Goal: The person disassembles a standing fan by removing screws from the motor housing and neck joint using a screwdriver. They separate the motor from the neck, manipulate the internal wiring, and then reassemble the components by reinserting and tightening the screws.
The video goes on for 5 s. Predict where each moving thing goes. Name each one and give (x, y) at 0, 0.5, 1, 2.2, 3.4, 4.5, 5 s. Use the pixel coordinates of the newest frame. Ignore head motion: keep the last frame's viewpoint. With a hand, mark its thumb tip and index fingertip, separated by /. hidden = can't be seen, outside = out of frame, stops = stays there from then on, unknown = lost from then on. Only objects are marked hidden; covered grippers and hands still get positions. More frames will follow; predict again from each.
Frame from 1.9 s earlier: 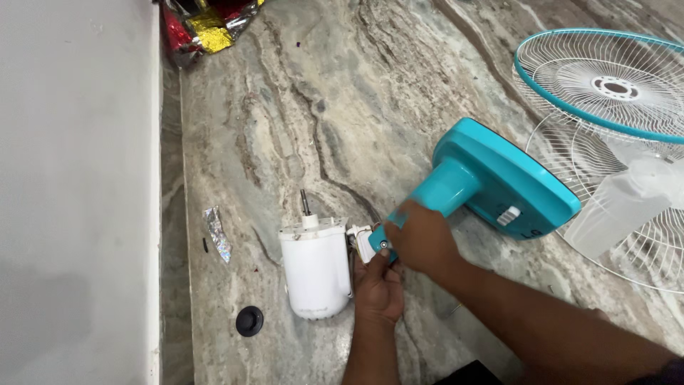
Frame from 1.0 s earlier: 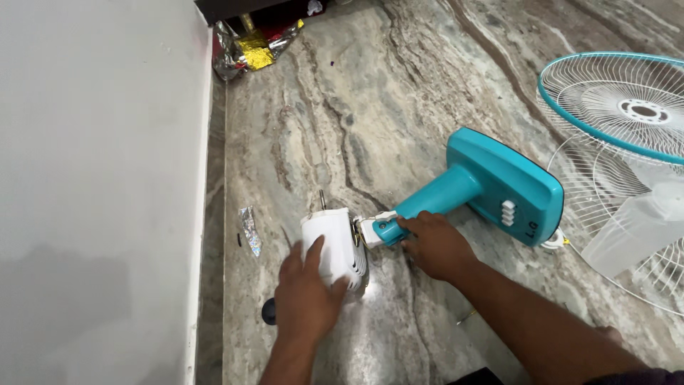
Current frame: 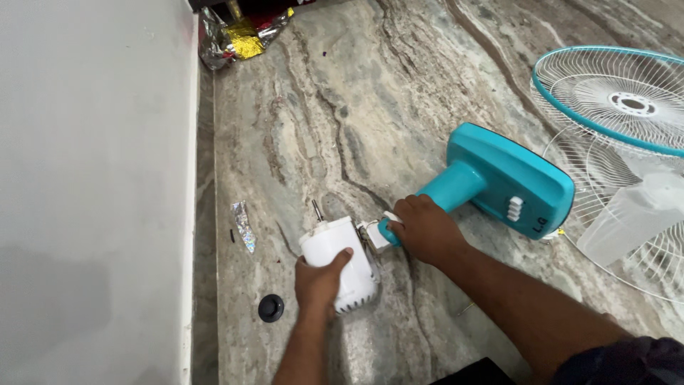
teal fan stand with white motor: (433, 199) (444, 212) (454, 233) (450, 245) (441, 237) (449, 239) (445, 241)
white wing-knob bolt: (391, 216) (416, 234) (424, 259) hidden hidden hidden (431, 275)
left hand: (350, 251)/(321, 251) (373, 274)/(313, 254) (383, 307)/(322, 272) (346, 261)/(330, 244) (343, 262)/(326, 252) (355, 273)/(326, 264) (349, 267)/(329, 249)
right hand: (392, 226)/(401, 218) (427, 226)/(422, 246) (423, 268)/(442, 264) (422, 267)/(431, 261) (430, 293)/(414, 273) (424, 258)/(438, 234) (428, 299)/(424, 268)

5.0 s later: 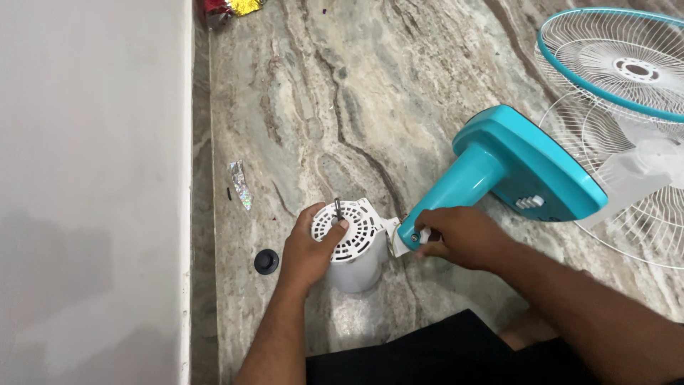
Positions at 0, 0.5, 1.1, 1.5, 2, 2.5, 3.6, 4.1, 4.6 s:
teal fan stand with white motor: (440, 201) (439, 192) (429, 185) (411, 176) (396, 166) (397, 165) (426, 171) (426, 169) (428, 205)
yellow-handled screwdriver: (475, 253) (475, 253) (475, 253) (475, 253) (474, 247) hidden (623, 124) (630, 140) (573, 171)
white wing-knob bolt: (424, 235) (419, 221) (406, 203) (384, 191) (364, 177) (363, 178) (388, 158) (386, 155) hidden
left hand: (345, 225)/(325, 208) (345, 224)/(318, 203) (343, 219)/(315, 206) (320, 206)/(295, 207) (327, 217)/(276, 215) (335, 228)/(265, 229) (341, 219)/(298, 195) (345, 217)/(280, 173) (340, 226)/(290, 220)
right hand: (421, 257)/(418, 228) (411, 230)/(426, 215) (443, 232)/(442, 175) (452, 237)/(452, 184) (484, 263)/(469, 233) (511, 195)/(510, 198) (546, 125)/(567, 118) (514, 165)/(581, 119) (502, 195)/(530, 172)

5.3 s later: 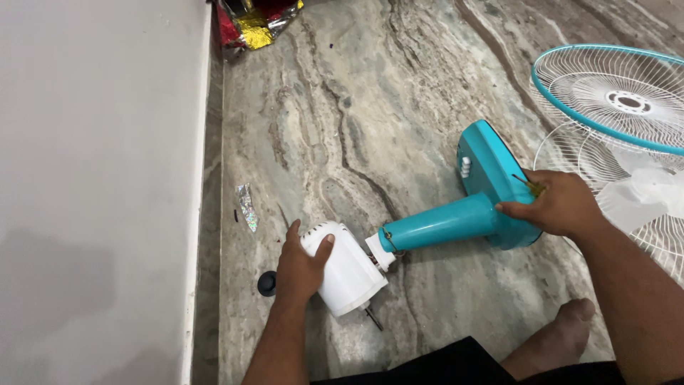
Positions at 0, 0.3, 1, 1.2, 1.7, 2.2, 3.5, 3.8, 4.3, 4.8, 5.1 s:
teal fan stand with white motor: (425, 227) (422, 225) (405, 223) (410, 244) (420, 242) (399, 216) (400, 221) (399, 215) stops
yellow-handled screwdriver: (531, 186) (519, 184) (416, 208) (418, 210) (449, 268) (428, 306) (434, 293) stops
left hand: (332, 239)/(294, 220) (343, 241)/(313, 203) (383, 254)/(367, 255) (388, 264)/(368, 256) (393, 287)/(375, 254) (375, 257)/(357, 244) (377, 258)/(360, 246) (378, 254)/(362, 244) (379, 249)/(365, 237) stops
right hand: (501, 213)/(519, 187) (492, 209)/(516, 167) (426, 227)/(420, 205) (430, 229)/(425, 209) (447, 297)/(434, 288) (429, 297)/(428, 286) (400, 247)/(385, 253) (400, 249)/(390, 255) (391, 250)/(398, 240) (394, 241)/(387, 253) (387, 254)/(388, 240)

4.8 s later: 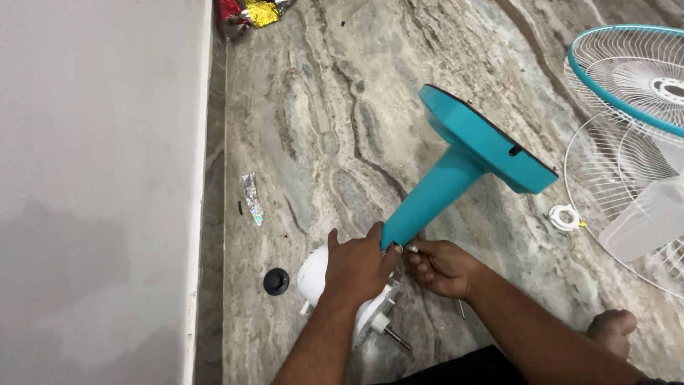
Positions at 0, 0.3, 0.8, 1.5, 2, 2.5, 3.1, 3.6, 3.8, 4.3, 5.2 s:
teal fan stand with white motor: (417, 210) (418, 212) (417, 213) (418, 216) (417, 215) (419, 216) (432, 220) (430, 226) (427, 230) (429, 226) (436, 228)
white wing-knob bolt: (411, 249) (413, 248) (413, 247) (412, 253) (414, 248) (410, 255) (416, 258) (422, 261) hidden hidden hidden
left hand: (396, 253)/(382, 231) (396, 252)/(383, 232) (397, 254)/(381, 235) (399, 260)/(383, 241) (399, 260)/(381, 233) (399, 266)/(386, 233) (407, 274)/(393, 234) (404, 275)/(395, 237) (400, 275)/(396, 239) (412, 287)/(389, 243) (418, 289)/(390, 246)
right hand: (409, 239)/(402, 251) (402, 253)/(403, 238) (407, 250)/(409, 250) (405, 258)/(411, 251) (407, 253)/(410, 251) (414, 245)/(405, 242) (414, 261)/(429, 257) (425, 250)/(412, 249) (423, 260)/(419, 246) (484, 283)/(487, 265) (444, 283)/(463, 253)

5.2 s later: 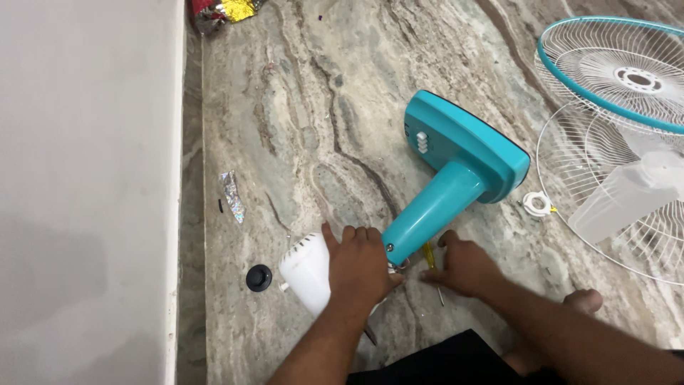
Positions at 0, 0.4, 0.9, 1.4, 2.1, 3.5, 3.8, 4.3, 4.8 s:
teal fan stand with white motor: (417, 221) (420, 228) (431, 235) (423, 239) stops
yellow-handled screwdriver: (432, 264) (447, 264) (418, 234) (409, 246) (395, 257) (399, 251) stops
left hand: (401, 281)/(373, 241) (406, 287)/(381, 252) (404, 295)/(384, 257) (403, 294)/(383, 258) (402, 292)/(388, 252) stops
right hand: (427, 275)/(444, 244) (456, 271)/(448, 257) (411, 245)/(421, 209) (404, 254)/(412, 226) (395, 266)/(395, 242) (403, 249)/(394, 229) (399, 250)/(404, 226) (392, 265)/(401, 245) (398, 255)/(395, 238)

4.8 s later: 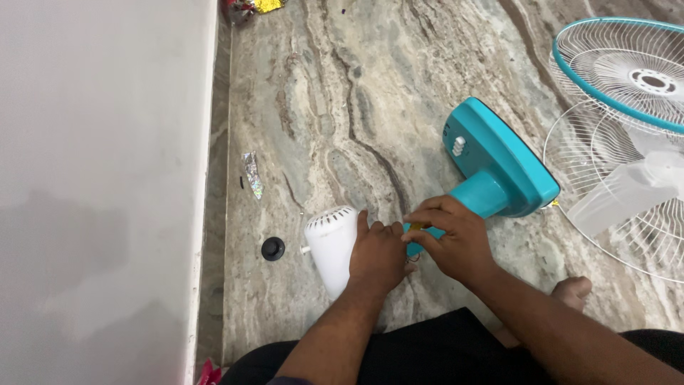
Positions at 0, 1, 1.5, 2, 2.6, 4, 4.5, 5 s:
yellow-handled screwdriver: (410, 227) (411, 221) hidden hidden hidden (427, 206) stops
left hand: (412, 271)/(398, 233) (396, 256)/(387, 220) (409, 236)/(401, 204) (377, 227)/(402, 238) (388, 217)/(406, 230) (389, 224)/(400, 227) stops
right hand: (410, 232)/(409, 216) (410, 226)/(416, 209) (563, 151)/(554, 147) (516, 180)/(533, 168) (527, 172)/(545, 145) (430, 208)/(439, 194) (423, 212)/(432, 196) (422, 211)/(430, 195)

